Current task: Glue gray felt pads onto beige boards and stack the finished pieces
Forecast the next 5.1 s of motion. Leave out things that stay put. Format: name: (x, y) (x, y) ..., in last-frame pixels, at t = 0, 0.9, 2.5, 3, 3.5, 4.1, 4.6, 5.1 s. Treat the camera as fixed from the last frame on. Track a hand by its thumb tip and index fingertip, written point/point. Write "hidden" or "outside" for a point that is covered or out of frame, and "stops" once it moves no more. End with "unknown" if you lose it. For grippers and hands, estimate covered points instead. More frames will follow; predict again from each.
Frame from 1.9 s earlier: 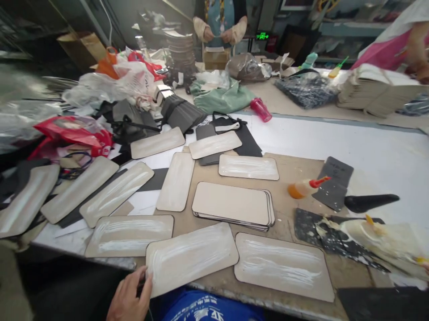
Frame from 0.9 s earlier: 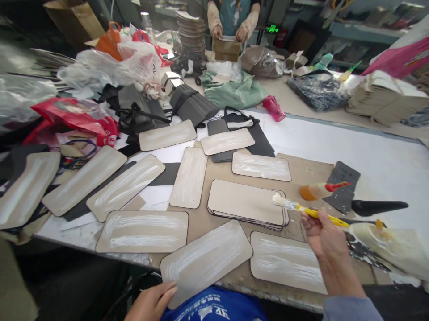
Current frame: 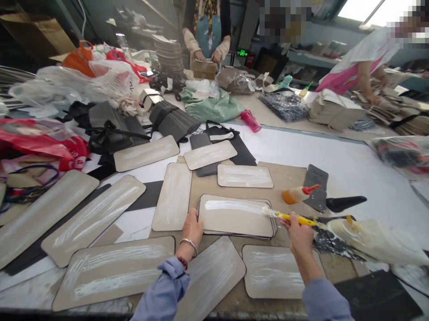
yellow-handled glue brush: (288, 218) (290, 231) hidden hidden outside outside outside outside
left hand: (199, 221)/(199, 217) (199, 227)/(199, 226) (204, 228)/(207, 224) (183, 218)/(185, 212) outside outside outside outside
right hand: (292, 211)/(291, 214) (286, 225)/(284, 225) unknown

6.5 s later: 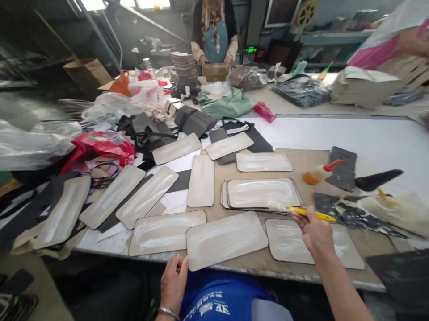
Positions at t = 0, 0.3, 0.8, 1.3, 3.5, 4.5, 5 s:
yellow-handled glue brush: (302, 211) (284, 208) (263, 197) (322, 206) hidden hidden hidden
stack of gray felt pads: (193, 119) (193, 119) (193, 119) (193, 119) (193, 119) (193, 122) (206, 74)
left hand: (187, 257)/(184, 270) (210, 249)/(209, 247) (232, 204)/(230, 196) (232, 203)/(229, 196) unknown
right hand: (307, 204)/(303, 208) (294, 201)/(288, 204) (268, 189)/(265, 193) (325, 198)/(322, 201) (226, 142)/(226, 143) (200, 125)/(205, 120) (215, 67)/(211, 55)

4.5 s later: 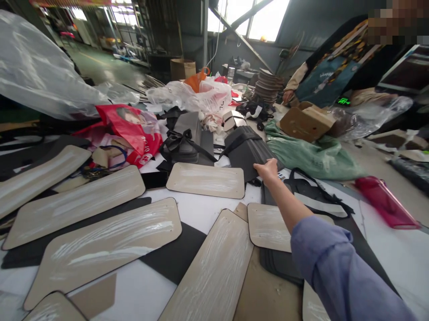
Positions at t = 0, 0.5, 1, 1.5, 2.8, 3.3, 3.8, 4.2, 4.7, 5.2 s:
stack of gray felt pads: (248, 152) outside hidden hidden hidden hidden hidden hidden hidden hidden

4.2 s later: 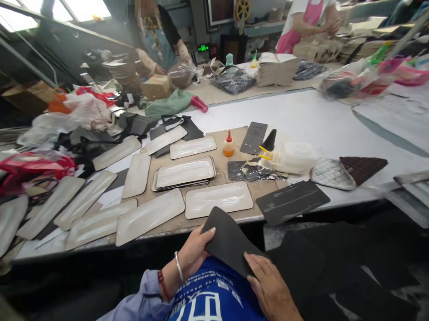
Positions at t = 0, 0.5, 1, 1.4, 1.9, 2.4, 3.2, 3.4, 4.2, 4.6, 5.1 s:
gray felt pad: (233, 243) (208, 244) (215, 200) stops
left hand: (218, 229)/(219, 225) (174, 236)/(176, 228) (188, 206)/(190, 211) (192, 204)/(191, 211) (192, 204)/(191, 210) (191, 204)/(192, 210) (210, 209)/(210, 196) (215, 212)/(213, 197) stops
right hand: (254, 274)/(247, 254) (246, 244)/(244, 251) (242, 190)/(248, 197) (245, 189)/(250, 197) (245, 190)/(249, 197) (245, 192)/(249, 197) (246, 193)/(249, 196) (246, 193)/(249, 196) (246, 192)/(249, 196) (247, 190)/(252, 191) (229, 199)/(234, 187)

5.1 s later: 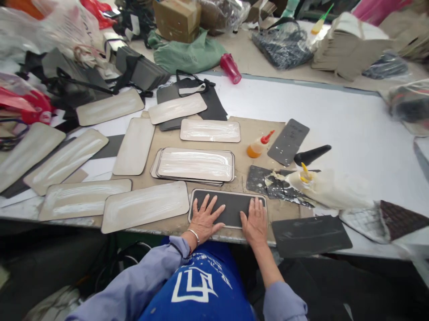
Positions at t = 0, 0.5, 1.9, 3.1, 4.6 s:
left hand: (223, 224)/(225, 207) (222, 218)/(220, 196) (231, 229)/(233, 210) (231, 230)/(236, 214) (206, 208)/(213, 195)
right hand: (241, 212)/(251, 199) (242, 213)/(252, 199) (258, 221)/(261, 208) stops

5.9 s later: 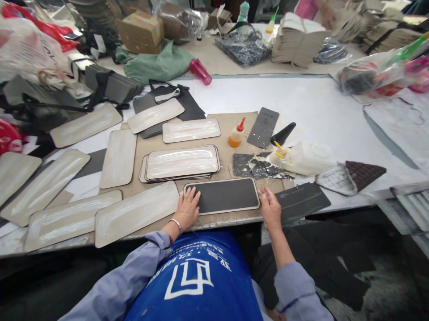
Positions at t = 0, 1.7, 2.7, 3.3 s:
glue-coated beige board: (222, 196) (222, 196) (240, 200) (248, 194)
gray felt pad: (222, 196) (219, 197) (239, 199) (246, 193)
left hand: (196, 207)/(200, 193) (122, 230)/(126, 225) (199, 197)/(194, 195) (200, 193)/(207, 192)
right hand: (265, 195)/(265, 188) (243, 196)/(247, 193) (270, 199)/(268, 196) (279, 192)/(277, 184)

